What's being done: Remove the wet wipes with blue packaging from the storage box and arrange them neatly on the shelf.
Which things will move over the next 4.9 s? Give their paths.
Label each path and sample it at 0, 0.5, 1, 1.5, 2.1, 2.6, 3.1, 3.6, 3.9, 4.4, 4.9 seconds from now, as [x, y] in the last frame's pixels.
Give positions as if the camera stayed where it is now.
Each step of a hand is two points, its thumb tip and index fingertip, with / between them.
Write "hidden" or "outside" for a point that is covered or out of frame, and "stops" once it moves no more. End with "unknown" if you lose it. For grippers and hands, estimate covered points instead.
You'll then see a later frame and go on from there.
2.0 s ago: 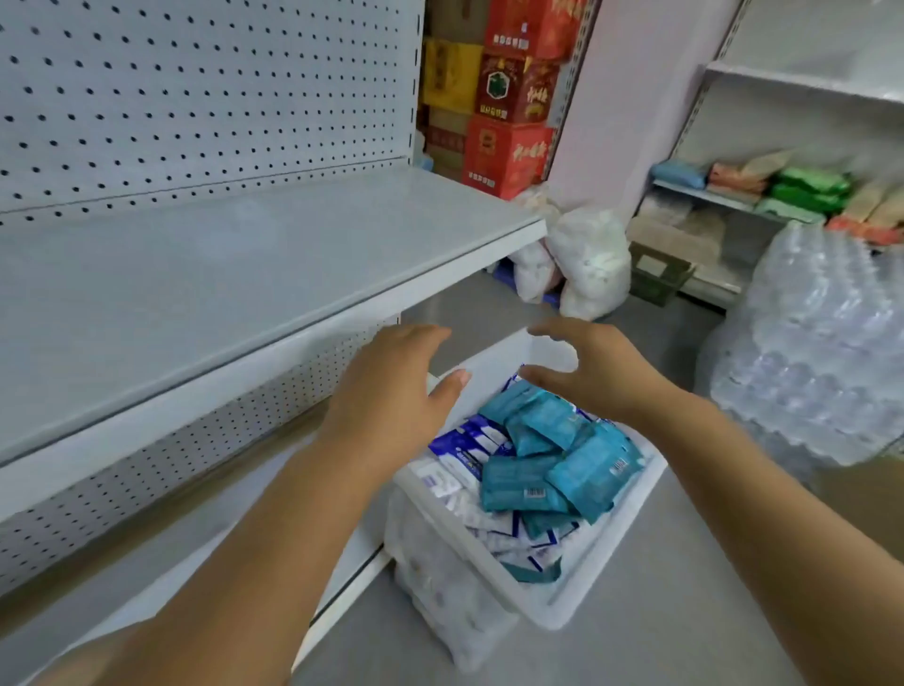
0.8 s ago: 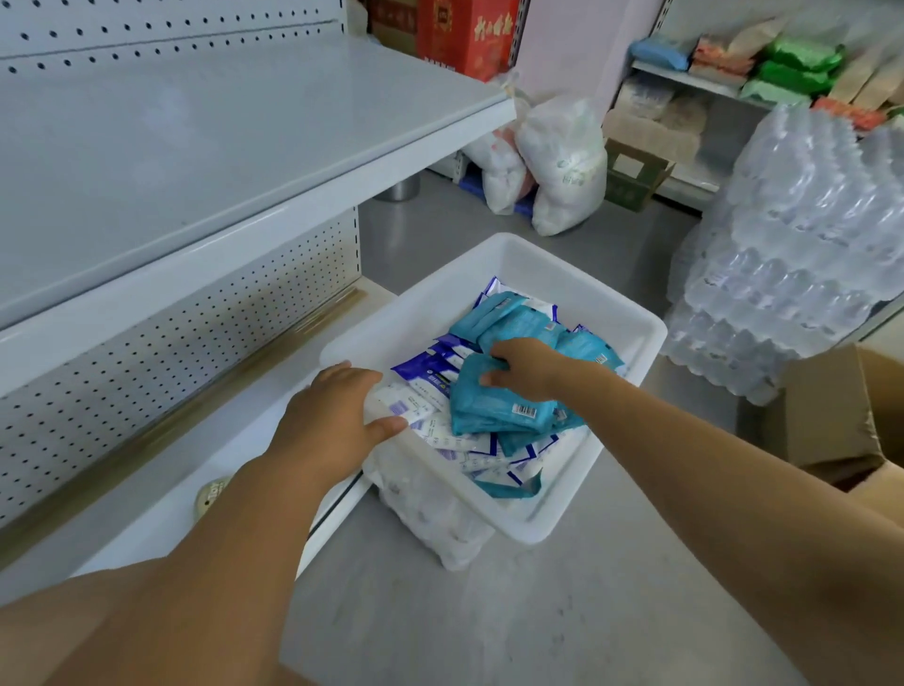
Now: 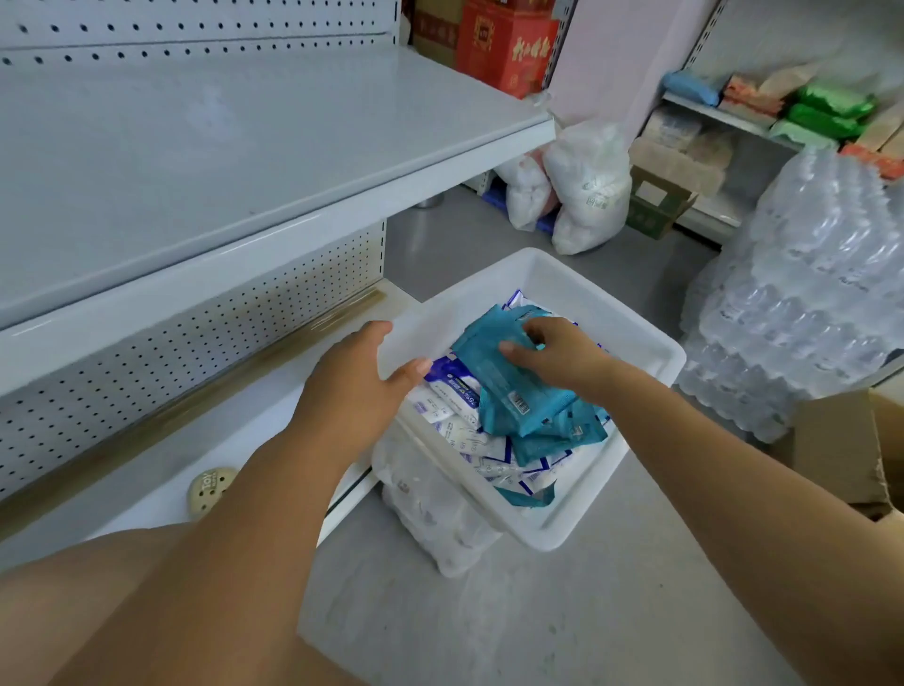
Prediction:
teal wet wipes pack: [514, 376] [379, 249] outside outside outside outside outside outside stops
teal wet wipes pack: [487, 331] [323, 188] outside outside outside hidden hidden hidden hidden hidden hidden
left hand: [427, 355]/[391, 318] [346, 231]/[350, 236] outside unknown
right hand: [499, 343]/[514, 348] [396, 201]/[377, 221] [4, 125]/[31, 142] outside outside outside outside outside outside unknown

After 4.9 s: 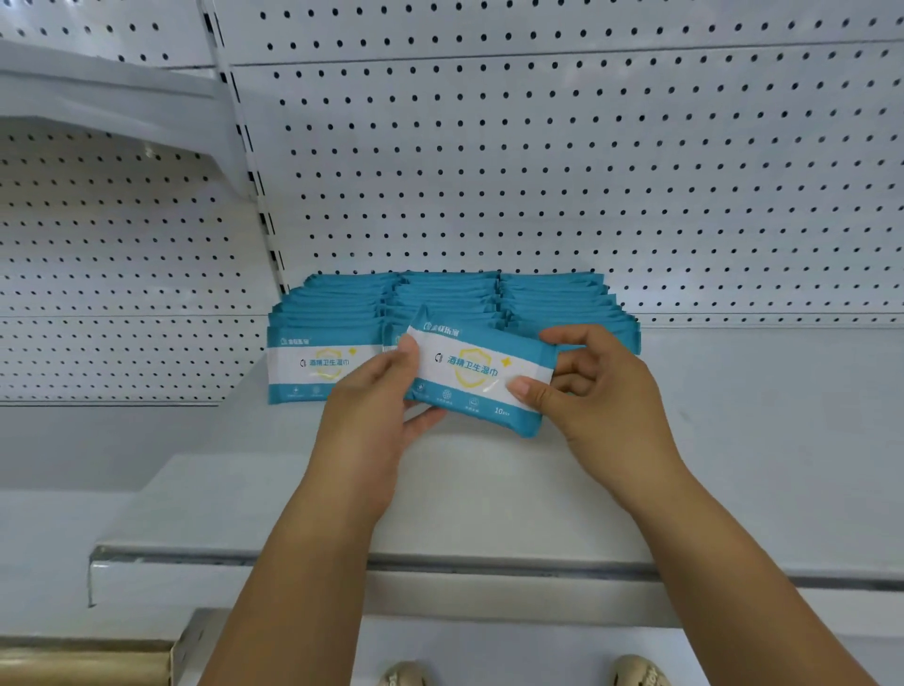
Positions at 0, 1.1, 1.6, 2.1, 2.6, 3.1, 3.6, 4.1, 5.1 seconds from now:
teal wet wipes pack: [477, 375] [427, 374] stops
teal wet wipes pack: hidden hidden hidden outside outside outside outside outside [604, 322]
teal wet wipes pack: hidden hidden hidden outside outside outside outside outside [659, 288]
left hand: [416, 341]/[433, 346] [427, 374]/[376, 343] [615, 431]/[567, 370] outside outside outside outside outside [570, 341]/[567, 316]
right hand: [514, 384]/[541, 341] [542, 416]/[563, 366] [749, 434]/[772, 373] outside outside outside outside outside [602, 330]/[584, 320]

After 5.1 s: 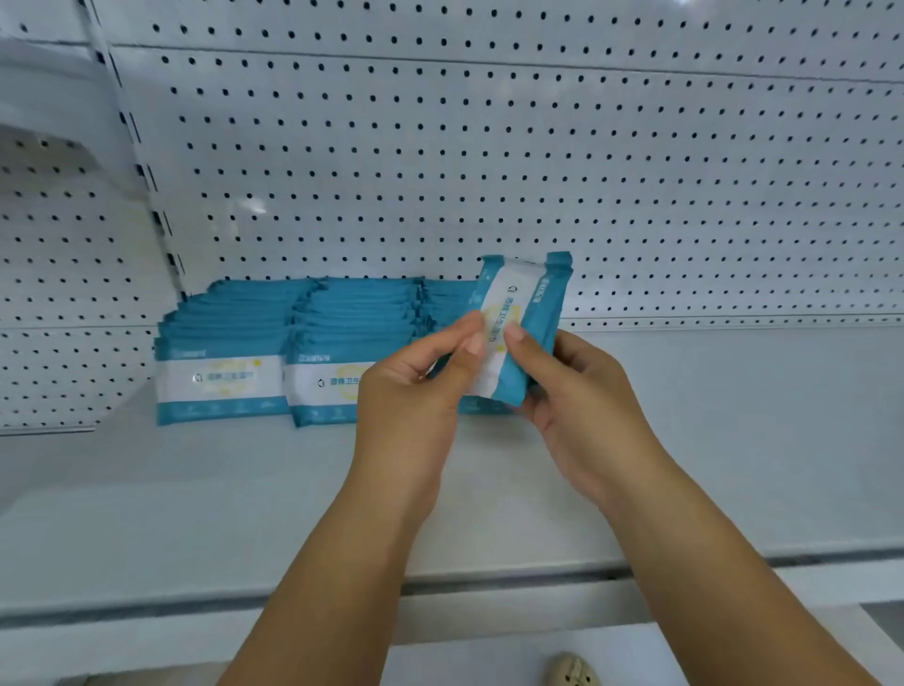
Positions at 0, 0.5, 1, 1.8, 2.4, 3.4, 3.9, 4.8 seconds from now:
teal wet wipes pack: [508, 325] [503, 342] [388, 336] [174, 371] [212, 376] hidden hidden hidden
teal wet wipes pack: [554, 290] [584, 339] [529, 340] [346, 391] [314, 395] [157, 401] [149, 406] [270, 414]
left hand: [479, 345]/[477, 321] [463, 358]/[475, 352] [411, 365]/[388, 334] [164, 371]/[160, 373] [215, 390]/[145, 395] [115, 394]/[110, 399] [152, 416]/[87, 381] [653, 405]/[614, 339]
right hand: [510, 334]/[495, 324] [542, 349]/[523, 337] [522, 348]/[505, 335] [371, 413]/[375, 383] [359, 401]/[358, 366] [202, 399]/[218, 353] [251, 406]/[257, 351] [729, 408]/[738, 340]

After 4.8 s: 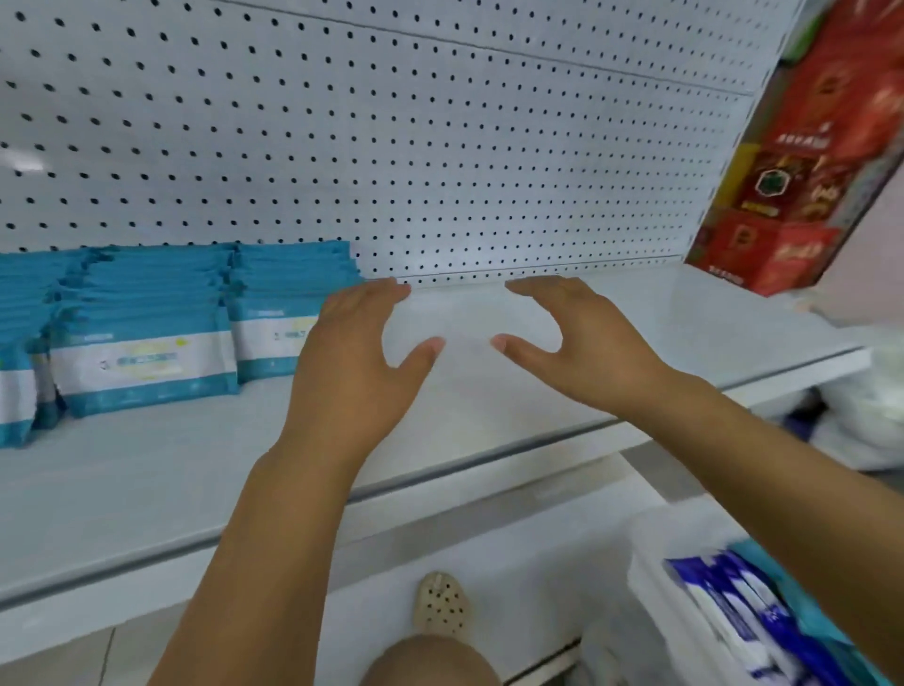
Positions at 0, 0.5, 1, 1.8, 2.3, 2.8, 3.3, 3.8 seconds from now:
teal wet wipes pack: hidden [891, 603] [891, 603] [889, 589] outside [875, 511] [707, 374] [434, 252]
teal wet wipes pack: hidden hidden hidden hidden [836, 609] [795, 539] [756, 416] [547, 259]
left hand: [438, 340]/[407, 287] [728, 510]/[712, 444] [709, 585]/[679, 516] [701, 593]/[669, 530] [768, 555]/[721, 516] [721, 498]/[716, 496] [621, 379]/[610, 376] [425, 276]/[405, 262]
right hand: [497, 335]/[507, 281] [798, 489]/[798, 453] [827, 638]/[838, 588] [824, 584]/[818, 573] [859, 513]/[832, 530] [838, 474]/[799, 476] [764, 436]/[753, 417] [547, 275]/[543, 260]

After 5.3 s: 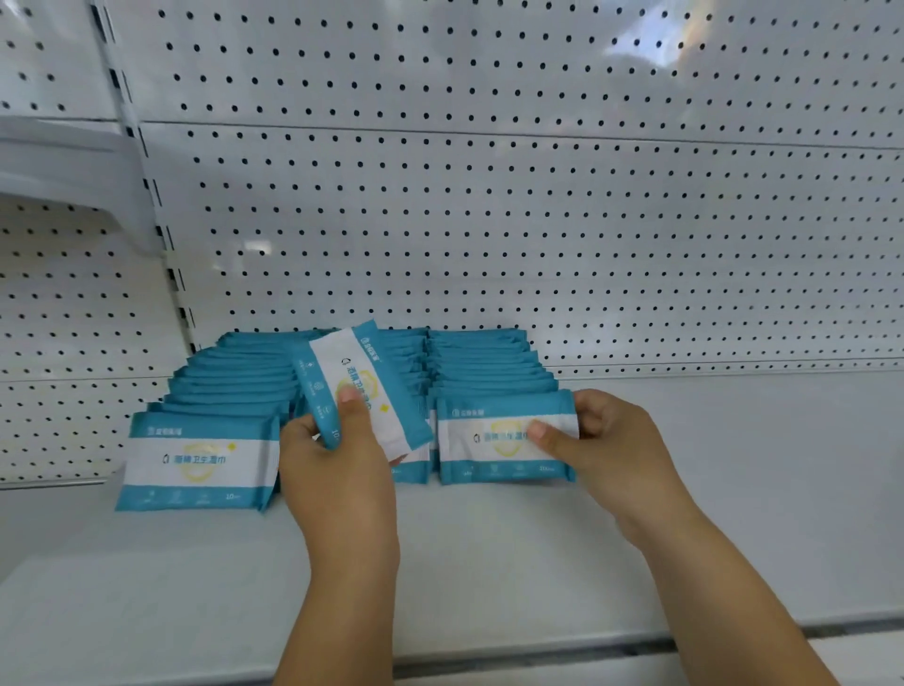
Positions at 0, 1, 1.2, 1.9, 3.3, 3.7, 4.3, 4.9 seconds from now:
teal wet wipes pack: [363, 392] [399, 393] [369, 426] [351, 447] hidden hidden hidden hidden
left hand: [344, 384]/[350, 402] [345, 410]/[338, 411] [274, 464]/[199, 458] [267, 462]/[178, 460] outside outside outside outside
right hand: [531, 428]/[539, 411] [423, 417]/[428, 394] [391, 435]/[389, 395] [357, 476]/[366, 404] outside outside outside outside

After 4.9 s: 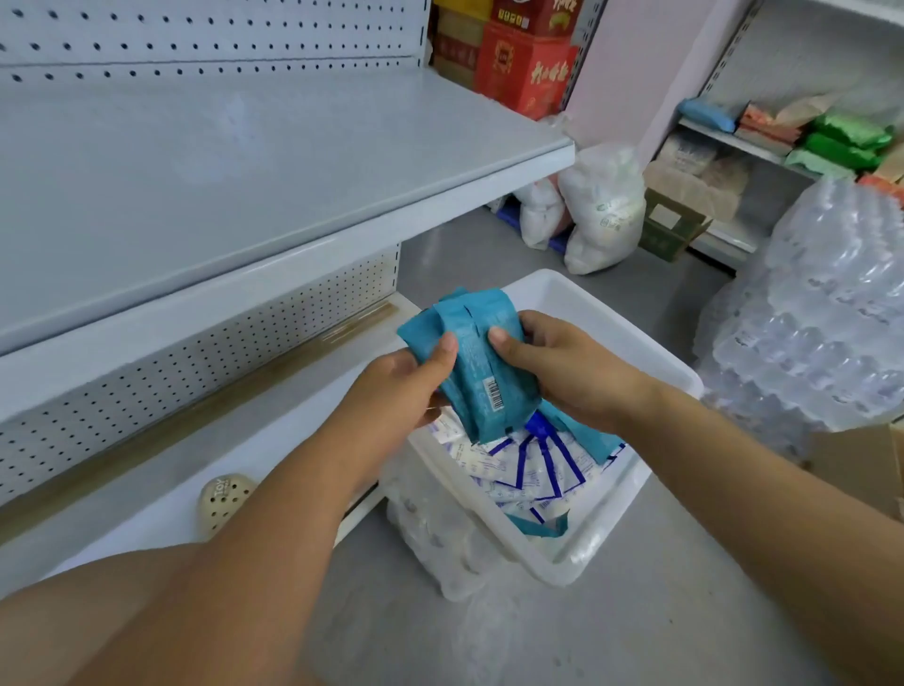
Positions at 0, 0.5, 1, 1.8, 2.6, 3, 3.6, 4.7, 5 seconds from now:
teal wet wipes pack: [489, 364] [374, 315] outside hidden outside outside outside stops
teal wet wipes pack: [431, 337] [298, 287] outside hidden hidden hidden hidden hidden hidden
left hand: [455, 333]/[463, 353] [335, 277]/[345, 274] outside unknown
right hand: [488, 333]/[480, 337] [403, 305]/[424, 280] outside outside outside outside unknown

